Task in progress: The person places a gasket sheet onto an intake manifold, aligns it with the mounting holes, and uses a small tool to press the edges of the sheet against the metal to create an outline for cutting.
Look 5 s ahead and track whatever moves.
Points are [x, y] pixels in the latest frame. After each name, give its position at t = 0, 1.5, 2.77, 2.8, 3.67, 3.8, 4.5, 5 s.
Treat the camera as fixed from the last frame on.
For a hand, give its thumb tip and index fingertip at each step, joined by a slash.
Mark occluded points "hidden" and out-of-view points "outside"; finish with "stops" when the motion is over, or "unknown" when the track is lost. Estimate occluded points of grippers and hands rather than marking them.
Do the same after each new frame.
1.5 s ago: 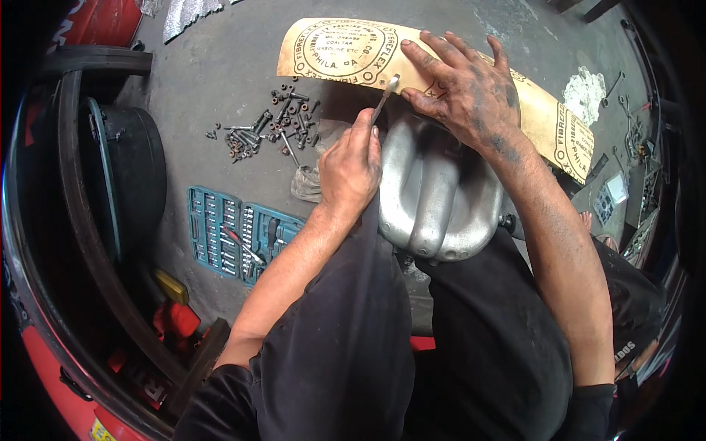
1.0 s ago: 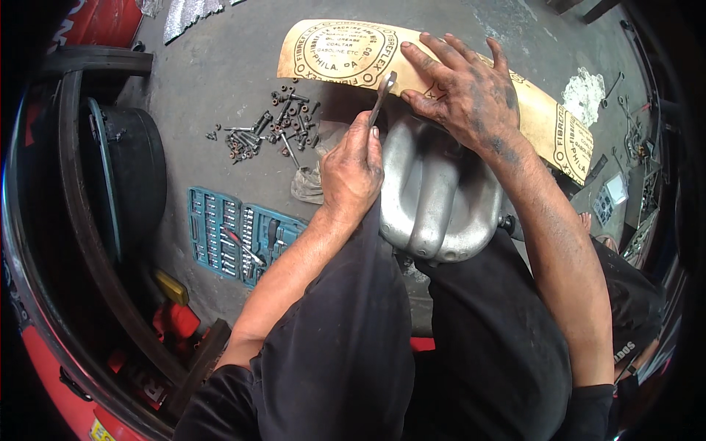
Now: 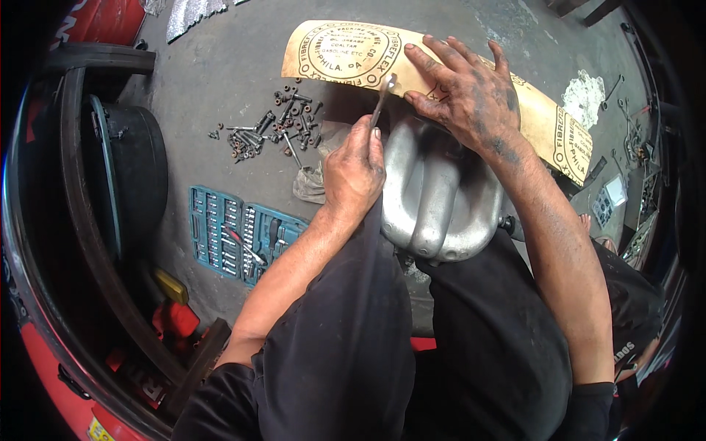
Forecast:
tan printed gasket sheet: hidden [451, 83] [449, 82] [447, 82] [449, 78] [446, 76] [438, 69] [417, 54]
small steel combination wrench: [381, 104] [386, 107] [371, 98] [369, 99] [385, 108] [370, 113] [341, 152] [321, 180]
left hand: [375, 134]/[372, 117] [378, 134]/[376, 119] [371, 130]/[370, 115] [368, 129]/[367, 114] [380, 130]/[376, 121] [370, 136]/[366, 129] [374, 93]/[382, 77] [379, 55]/[382, 48]

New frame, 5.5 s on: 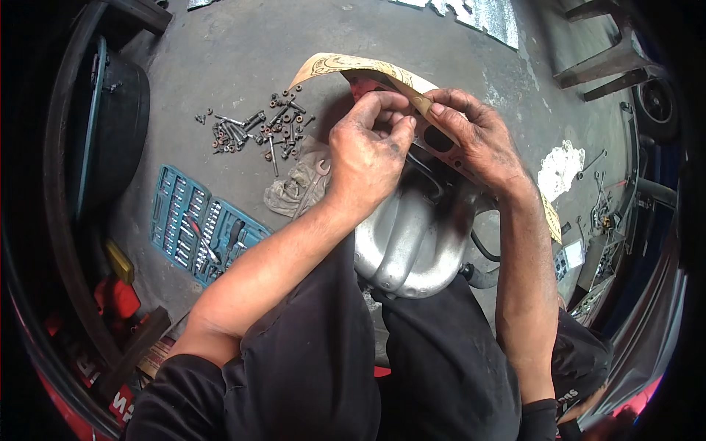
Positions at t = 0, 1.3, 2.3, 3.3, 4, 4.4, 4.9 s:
tan printed gasket sheet: [432, 97] [441, 111] [427, 107] [435, 119] [446, 131] stops
left hand: [408, 122]/[402, 108] [368, 120]/[369, 128] [373, 125]/[376, 102] [372, 155]/[401, 123] [368, 162]/[397, 120] [370, 154]/[394, 122] [378, 131]/[383, 108]
right hand: [434, 105]/[425, 102] [408, 150]/[410, 134] [414, 135]/[416, 122] [417, 146]/[417, 128] [414, 149]/[438, 93] [423, 157]/[434, 105] [491, 160]/[503, 168]

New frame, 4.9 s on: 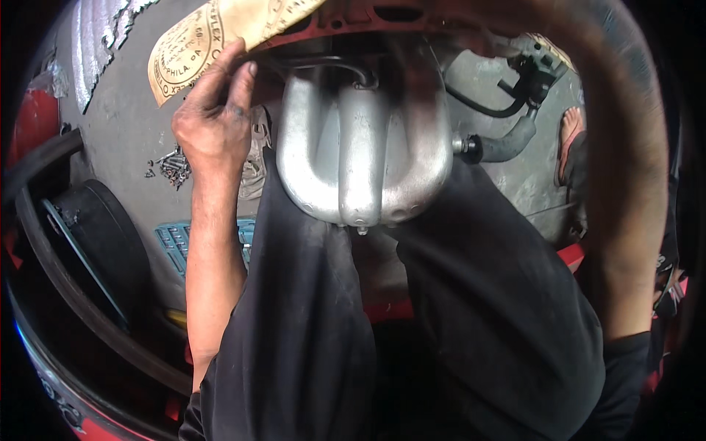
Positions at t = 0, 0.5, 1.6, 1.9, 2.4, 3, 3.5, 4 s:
tan printed gasket sheet: [281, 13] [341, 3] [293, 16] [292, 11] [284, 13] [206, 3] hidden hidden
left hand: [241, 72]/[228, 49] [218, 78]/[217, 56] [246, 72]/[243, 57] [240, 82]/[233, 60] [236, 71]/[228, 78] [182, 23]/[174, 12] unknown
right hand: outside [501, 24]/outside [283, 58]/[253, 24] [298, 52]/[257, 33] [285, 51]/[256, 31] outside unknown

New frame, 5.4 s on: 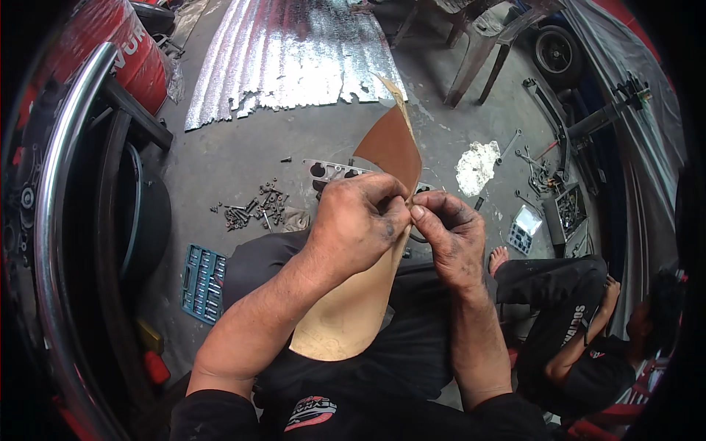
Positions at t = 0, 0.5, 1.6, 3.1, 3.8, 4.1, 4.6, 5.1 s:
tan printed gasket sheet: [381, 226] [365, 231] [406, 231] [395, 253] [433, 236] [438, 264] [438, 274] [433, 272]
left hand: [399, 203]/[402, 194] [413, 207]/[402, 198] [432, 209]/[436, 200] [419, 226]/[417, 222] [456, 282]/[461, 273] [456, 317]/[464, 311] [448, 339]/[452, 335] [444, 339]/[448, 337]
right hand: [413, 211]/[409, 205] [418, 206]/[413, 201] [451, 213]/[450, 205] [427, 214]/[427, 217] [478, 272]/[477, 268] [476, 308]/[474, 309] [461, 333]/[462, 339] [456, 333]/[455, 337]

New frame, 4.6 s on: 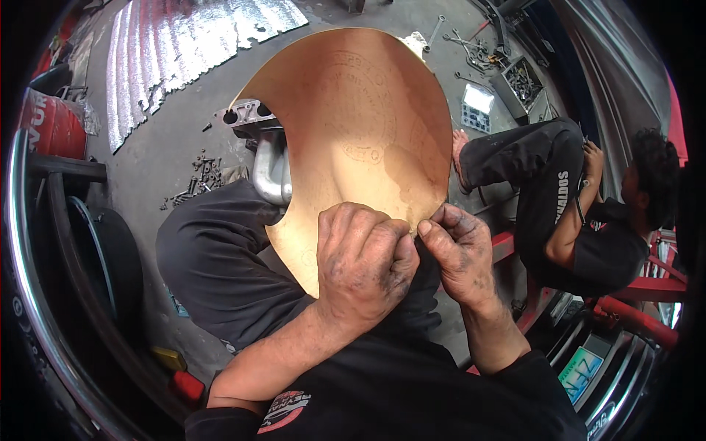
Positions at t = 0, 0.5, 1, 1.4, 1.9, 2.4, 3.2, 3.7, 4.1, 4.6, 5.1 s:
tan printed gasket sheet: [359, 165] [352, 165] [350, 169] [350, 168] [352, 172] [365, 164] [361, 161] [350, 161] [353, 160] [338, 180] [336, 174]
left hand: [403, 238]/[401, 230] [399, 240]/[398, 235] [395, 242]/[397, 240] [389, 244]/[385, 241] [396, 244]/[392, 233] [392, 237]/[391, 217] [416, 226]/[418, 207] [403, 232]/[415, 206] [393, 241]/[414, 207] [387, 246]/[408, 214] [376, 247]/[401, 210]
right hand: [417, 227]/[421, 234] [410, 228]/[412, 234] [409, 235]/[403, 230] [405, 235]/[408, 241] [409, 232]/[403, 229] [432, 214]/[433, 218] [429, 217]/[437, 212] [427, 210]/[434, 209] [426, 213]/[433, 210] [421, 208]/[428, 205] [430, 217]/[436, 206]

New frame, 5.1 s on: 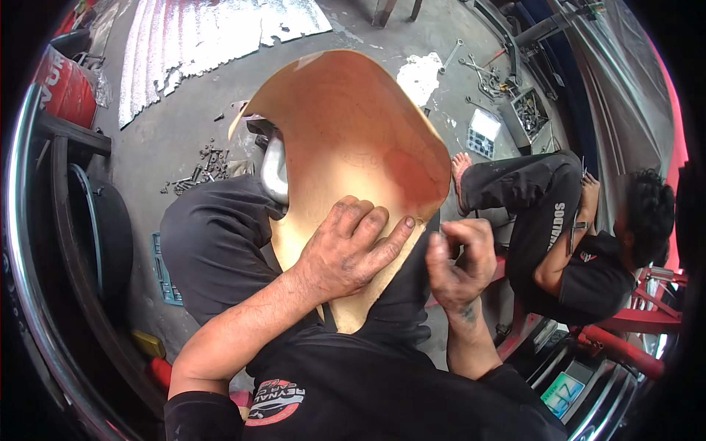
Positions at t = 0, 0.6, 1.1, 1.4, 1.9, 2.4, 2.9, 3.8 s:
tan printed gasket sheet: [355, 179] [350, 182] [352, 181] [356, 176] [351, 173] [333, 172] [215, 204] [194, 223]
left hand: [383, 254]/[413, 221] [388, 255]/[413, 226] [380, 257]/[410, 226] [377, 255]/[410, 225] [375, 249]/[412, 224] [381, 244]/[369, 218] [196, 267]/[206, 245] [191, 291]/[200, 297]
right hand: [437, 231]/[446, 220] [427, 224]/[433, 215] [449, 205]/[452, 203] [454, 246]/[460, 241] [424, 226]/[424, 224] [383, 246]/[384, 227] [228, 277]/[222, 252] [208, 306]/[199, 287]

